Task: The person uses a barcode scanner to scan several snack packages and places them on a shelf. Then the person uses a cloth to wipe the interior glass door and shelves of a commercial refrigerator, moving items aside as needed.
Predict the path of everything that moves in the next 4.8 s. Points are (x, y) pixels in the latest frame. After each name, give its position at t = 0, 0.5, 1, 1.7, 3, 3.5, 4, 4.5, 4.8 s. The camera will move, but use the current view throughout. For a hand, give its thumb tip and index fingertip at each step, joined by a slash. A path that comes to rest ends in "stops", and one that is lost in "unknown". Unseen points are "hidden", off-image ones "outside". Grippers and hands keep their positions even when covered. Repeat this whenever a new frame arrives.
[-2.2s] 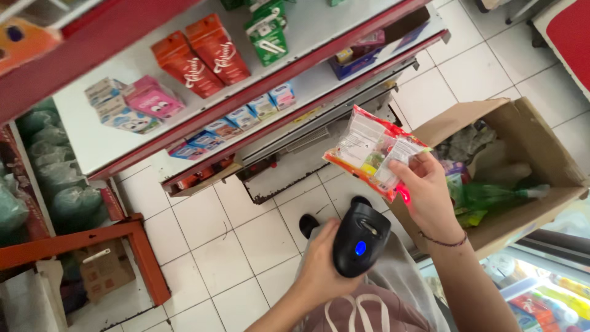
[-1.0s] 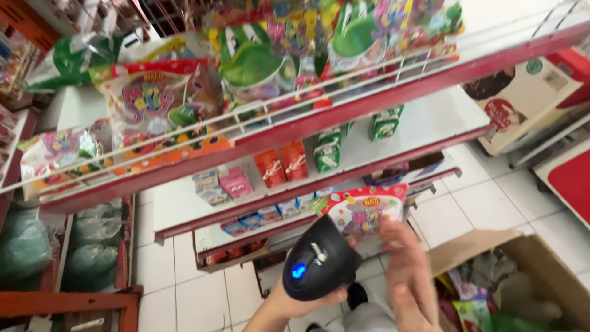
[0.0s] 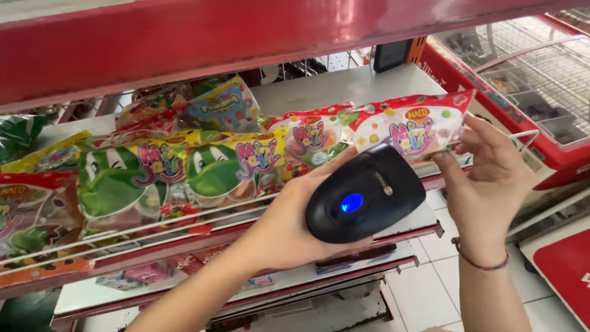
black barcode scanner: (365, 195) (366, 147) (360, 166) (304, 230) outside outside outside (356, 318) (338, 316)
red and white jelly packet: (410, 128) (403, 100) (382, 116) stops
red and white jelly packet: hidden hidden hidden hidden (387, 304) (387, 310) (394, 308) (391, 328) (362, 295)
left hand: (366, 245)/(367, 174) (374, 198)/(369, 162) (358, 208)/(357, 184) (311, 258)/(312, 219) outside outside outside outside/(364, 307) outside/(346, 312)
right hand: (435, 155)/(468, 117) (430, 125)/(448, 116) (424, 150)/(426, 143) (390, 234)/(401, 217) outside (380, 331)/(389, 313) outside outside outside/(361, 329)

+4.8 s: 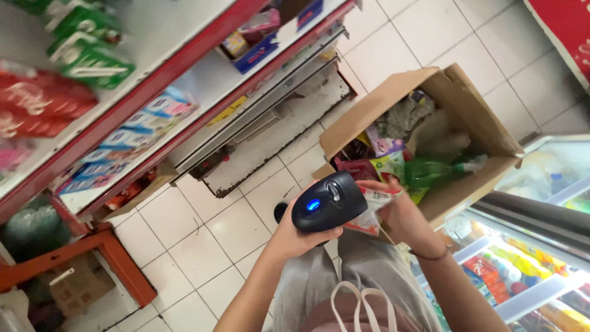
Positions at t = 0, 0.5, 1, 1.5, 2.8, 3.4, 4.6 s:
black barcode scanner: (327, 204) (267, 210) (266, 309) outside hidden hidden hidden
red and white jelly packet: (372, 206) (308, 228) (284, 217) (256, 328) hidden hidden hidden
left hand: (343, 235)/(337, 195) (295, 231)/(289, 209) (275, 330)/(254, 280) outside unknown
right hand: (377, 205)/(354, 193) (320, 214)/(318, 187) (330, 176)/(327, 156) (321, 231)/(327, 203) unknown

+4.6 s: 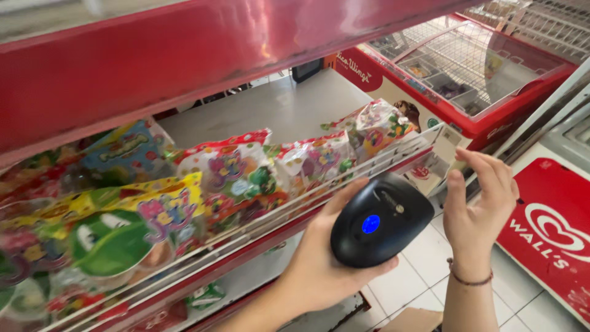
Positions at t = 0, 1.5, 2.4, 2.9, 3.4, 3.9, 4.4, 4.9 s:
black barcode scanner: (380, 221) outside (425, 314) stops
yellow and green jelly packet: hidden hidden (415, 274) (415, 274) (415, 274) (415, 274) (425, 275) (445, 284)
open cardboard box: (413, 322) (413, 322) outside (461, 330) (458, 309) (466, 308) (475, 306) (495, 304)
grey checked cloth: (417, 302) (417, 302) (417, 302) (417, 302) (417, 302) (431, 299) (470, 313) (470, 313)
left hand: (394, 263)/(389, 212) outside outside (387, 325)/(377, 330) (419, 319)/(414, 317) (434, 312)/(437, 295) (429, 296)/(434, 280) (439, 294)/(440, 281)
right hand: (451, 169)/(457, 159) outside outside outside outside outside outside outside

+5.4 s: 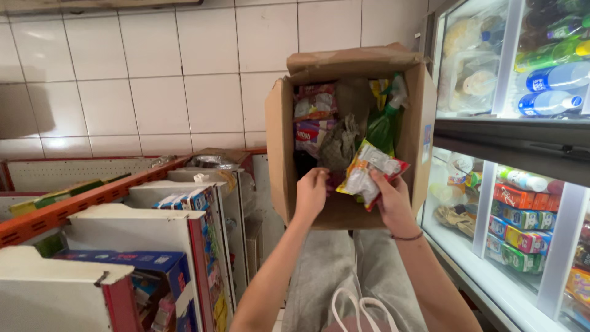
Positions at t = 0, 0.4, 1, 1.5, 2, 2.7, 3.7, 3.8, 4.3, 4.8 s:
black barcode scanner: (303, 163) (298, 150) (312, 178) (369, 331) outside hidden hidden hidden hidden hidden
yellow and green jelly packet: (371, 173) (381, 185) (376, 193) (413, 213) (396, 252) outside hidden hidden hidden hidden
left hand: (324, 172)/(329, 170) (314, 167)/(316, 156) (301, 194)/(313, 170) (360, 315)/(348, 277) outside outside unknown
right hand: (375, 173)/(374, 164) (383, 193)/(390, 172) (398, 195)/(396, 185) (461, 217)/(434, 209) (452, 264)/(417, 250) outside unknown

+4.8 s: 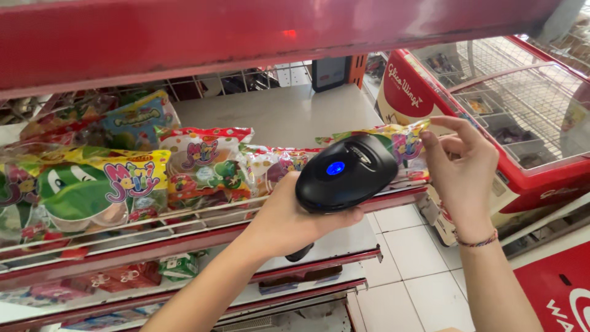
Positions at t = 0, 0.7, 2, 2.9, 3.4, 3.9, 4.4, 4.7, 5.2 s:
black barcode scanner: (346, 173) outside outside outside outside outside outside outside outside
yellow and green jelly packet: (396, 145) (374, 170) hidden hidden hidden hidden hidden hidden hidden
left hand: (358, 221)/(355, 201) outside outside outside outside outside outside outside outside
right hand: (424, 136)/(432, 124) (532, 303)/(523, 294) outside outside outside outside outside outside outside

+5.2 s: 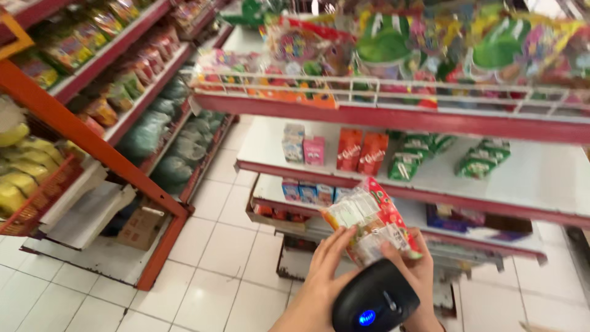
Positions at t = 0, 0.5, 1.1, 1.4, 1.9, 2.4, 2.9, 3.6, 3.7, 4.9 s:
black barcode scanner: (374, 299) (337, 266) (213, 236) (180, 194) (185, 149) (189, 111) (212, 119) (192, 147) (191, 155) outside
red and orange jelly packet: (371, 222) (329, 181) (253, 187) (240, 154) (245, 117) (249, 110) (281, 120) (277, 105) (277, 105) hidden
left hand: (358, 321)/(364, 278) (331, 252)/(306, 196) (230, 214)/(220, 176) (223, 203)/(183, 160) (204, 175)/(181, 127) (191, 147)/(203, 126) (208, 153)/(218, 132) (201, 172)/(200, 132) (202, 178)/(200, 140) outside
right hand: (386, 243)/(390, 233) (377, 249)/(340, 199) (281, 201)/(297, 149) (270, 189)/(294, 139) (278, 153)/(281, 111) (281, 136)/(284, 104) (300, 140)/(303, 121) (311, 146)/(316, 135) (312, 150)/(314, 139) outside

